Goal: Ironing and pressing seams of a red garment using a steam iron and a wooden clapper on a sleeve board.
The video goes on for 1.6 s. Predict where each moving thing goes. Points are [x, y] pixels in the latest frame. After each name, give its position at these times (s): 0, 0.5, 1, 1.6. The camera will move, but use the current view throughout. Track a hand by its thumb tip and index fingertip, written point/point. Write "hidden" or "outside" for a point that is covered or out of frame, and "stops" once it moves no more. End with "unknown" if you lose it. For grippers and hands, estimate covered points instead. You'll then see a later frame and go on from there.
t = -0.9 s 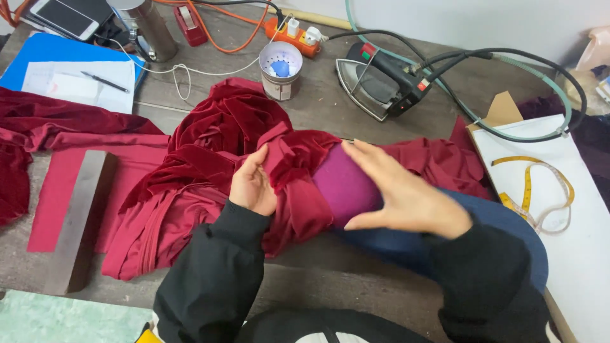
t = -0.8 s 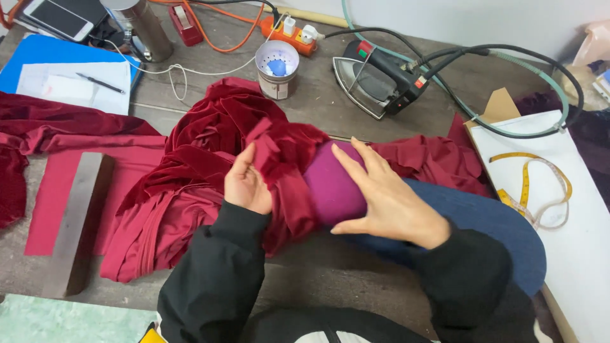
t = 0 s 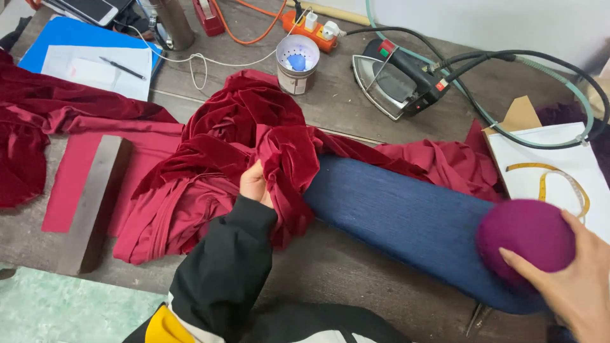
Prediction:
red velvet garment: [253, 167] [236, 157] [224, 173] [229, 187]
left hand: [272, 159]/[278, 148] [239, 141]/[246, 122] [186, 168]/[189, 152] [169, 169]/[171, 153]
right hand: [502, 255]/[558, 211] [351, 181]/[360, 128] [299, 127]/[282, 120] [318, 163]/[311, 162]

